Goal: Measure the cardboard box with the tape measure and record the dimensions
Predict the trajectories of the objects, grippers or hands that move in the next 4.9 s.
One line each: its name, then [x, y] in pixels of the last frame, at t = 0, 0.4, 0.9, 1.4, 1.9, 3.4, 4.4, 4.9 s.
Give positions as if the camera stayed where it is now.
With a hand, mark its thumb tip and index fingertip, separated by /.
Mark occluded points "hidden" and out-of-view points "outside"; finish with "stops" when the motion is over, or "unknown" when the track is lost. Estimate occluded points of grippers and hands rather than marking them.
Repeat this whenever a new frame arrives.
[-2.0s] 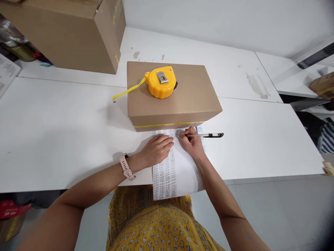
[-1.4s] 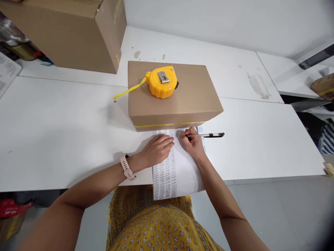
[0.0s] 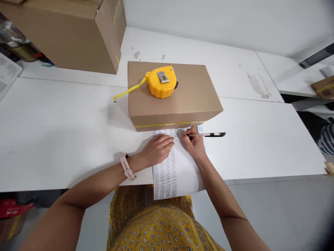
yellow tape measure: [162, 82] [162, 82] [162, 82] [172, 79] [186, 89] [101, 87] [197, 160] [208, 164]
black and clear pen: [205, 135] [224, 138] [200, 144] stops
left hand: [169, 148]/[175, 145] [170, 148]/[175, 145] [163, 132]/[173, 129] [182, 92]/[173, 73] [205, 83]/[188, 72] [103, 66]/[112, 82] [216, 151]/[198, 142] [226, 156]/[205, 147]
right hand: [183, 134]/[187, 137] [200, 128]/[202, 133] [207, 135]/[203, 120] [244, 129]/[243, 120] [235, 70]/[210, 89] [203, 82]/[205, 87] [166, 57]/[174, 63] [179, 60]/[179, 69]

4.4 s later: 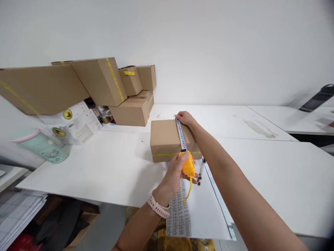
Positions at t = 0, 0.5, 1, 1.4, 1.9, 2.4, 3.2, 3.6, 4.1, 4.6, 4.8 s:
yellow tape measure: [188, 164] [196, 169] [149, 167] [148, 136] [184, 177] [188, 184] [185, 181] [181, 189] [180, 199] [181, 207] [182, 202]
cardboard box with yellow tape stripe: [175, 139] [175, 139] [175, 139] [180, 130] [181, 130] [181, 129] [181, 129] [180, 131] [176, 141] [176, 138] [176, 138]
left hand: [191, 152]/[191, 158] [199, 157]/[197, 162] [153, 165]/[147, 157] [150, 134]/[148, 131] [189, 173]/[186, 166] [193, 179]/[190, 173] [190, 183]/[186, 171] [189, 195]/[181, 176] [188, 212]/[179, 185] [186, 221]/[182, 187] [187, 216]/[176, 180]
right hand: [174, 116]/[179, 119] [180, 118]/[181, 121] [209, 126]/[206, 125] [198, 116]/[201, 119] [198, 114]/[199, 116] [196, 115]/[186, 110] [193, 116]/[185, 111] [191, 119]/[189, 111] [191, 151]/[189, 139] [232, 151]/[226, 145] [199, 181]/[195, 176]

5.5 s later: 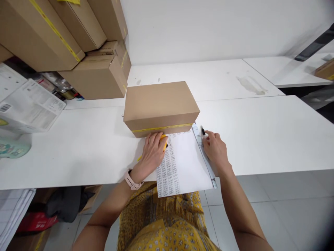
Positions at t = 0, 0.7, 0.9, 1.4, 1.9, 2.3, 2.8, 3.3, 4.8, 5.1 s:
yellow tape measure: [163, 143] [156, 142] stops
black and clear pen: [205, 135] [213, 141] [198, 136] [197, 130] [195, 129] [194, 130] [195, 130] [196, 129] [199, 131] [199, 131]
left hand: [164, 149]/[167, 138] [179, 153]/[177, 137] stops
right hand: [205, 138]/[205, 132] [210, 134]/[201, 141] [184, 133]/[181, 133] [180, 130]/[186, 134] [179, 130]/[184, 135] [178, 130]/[184, 135] [179, 131]/[185, 135] [179, 131]/[184, 133] [182, 132]/[187, 135] [182, 132]/[187, 135]

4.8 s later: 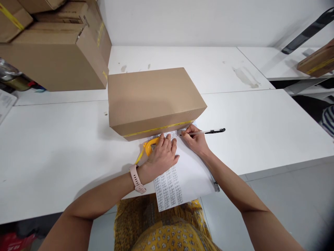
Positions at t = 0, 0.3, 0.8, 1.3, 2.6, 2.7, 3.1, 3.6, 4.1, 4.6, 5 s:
yellow tape measure: [152, 146] [152, 146] [152, 146] [152, 146] [152, 146] [152, 146] [152, 146] [151, 146] [159, 152] [151, 149] [53, 98]
black and clear pen: [202, 132] [202, 133] [203, 132] [203, 132] [204, 132] [204, 132] [210, 131] [203, 136] [215, 151] stops
left hand: [177, 155]/[174, 139] [178, 155]/[175, 139] [178, 155]/[174, 139] [178, 155]/[175, 139] [177, 155]/[174, 139] [178, 155]/[174, 139] [178, 155]/[174, 139] [173, 153]/[174, 141] [165, 158]/[160, 147] [153, 160]/[153, 145] [32, 83]/[56, 88]
right hand: [181, 133]/[187, 137] [181, 133]/[187, 136] [182, 133]/[188, 137] [182, 132]/[188, 136] [184, 131]/[190, 135] [184, 131]/[190, 135] [189, 129]/[194, 134] [211, 128]/[202, 120] [216, 124]/[207, 121] [176, 140]/[182, 147] [203, 71]/[204, 82]

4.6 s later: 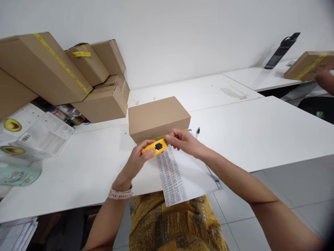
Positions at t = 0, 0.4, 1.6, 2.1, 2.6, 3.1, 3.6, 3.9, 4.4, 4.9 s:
yellow tape measure: [155, 147] [103, 123] [114, 122] [171, 154] [174, 148] [149, 163] [123, 143] [130, 147] [163, 162] [167, 164]
cardboard box with yellow tape stripe: [158, 119] [158, 119] [158, 119] [158, 119] [152, 126] [153, 124] [155, 118] [155, 113] stops
left hand: [154, 149]/[156, 144] [101, 115]/[106, 118] [114, 118]/[119, 120] [172, 150]/[171, 147] [173, 140]/[176, 142] [151, 161]/[146, 147] [122, 141]/[120, 133] [134, 145]/[129, 133] [164, 158]/[164, 151] [167, 163]/[167, 154]
right hand: [166, 134]/[174, 141] [185, 97]/[187, 103] [178, 102]/[181, 109] [151, 99]/[154, 105] [162, 100]/[155, 107] [167, 86]/[166, 94] [174, 100]/[177, 95] [169, 91]/[168, 94] [170, 95]/[159, 90] [166, 96]/[156, 94]

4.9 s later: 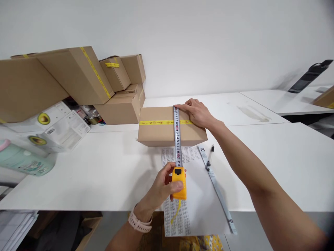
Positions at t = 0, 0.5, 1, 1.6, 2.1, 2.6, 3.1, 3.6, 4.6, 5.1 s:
yellow tape measure: [179, 183] [180, 184] [182, 211] [184, 214] [186, 216] [181, 199] [174, 179] stops
black and clear pen: [210, 158] [210, 158] [210, 158] [210, 158] [210, 158] [210, 158] [207, 151] [221, 148] [210, 151] [210, 145]
cardboard box with yellow tape stripe: [172, 126] [172, 126] [167, 145] [164, 130] stops
left hand: [182, 183]/[180, 170] [184, 188]/[181, 172] [190, 232]/[184, 197] [190, 236]/[186, 199] [191, 243]/[186, 190] [183, 214]/[179, 177] [175, 182]/[174, 165] [181, 177]/[187, 162] unknown
right hand: [185, 110]/[175, 106] [186, 109]/[177, 106] [188, 143]/[185, 134] [224, 139]/[216, 121] [211, 161]/[206, 157] [203, 169]/[202, 170] [203, 157]/[203, 152] [223, 151]/[218, 144] [198, 149]/[197, 150] [196, 149]/[201, 153]

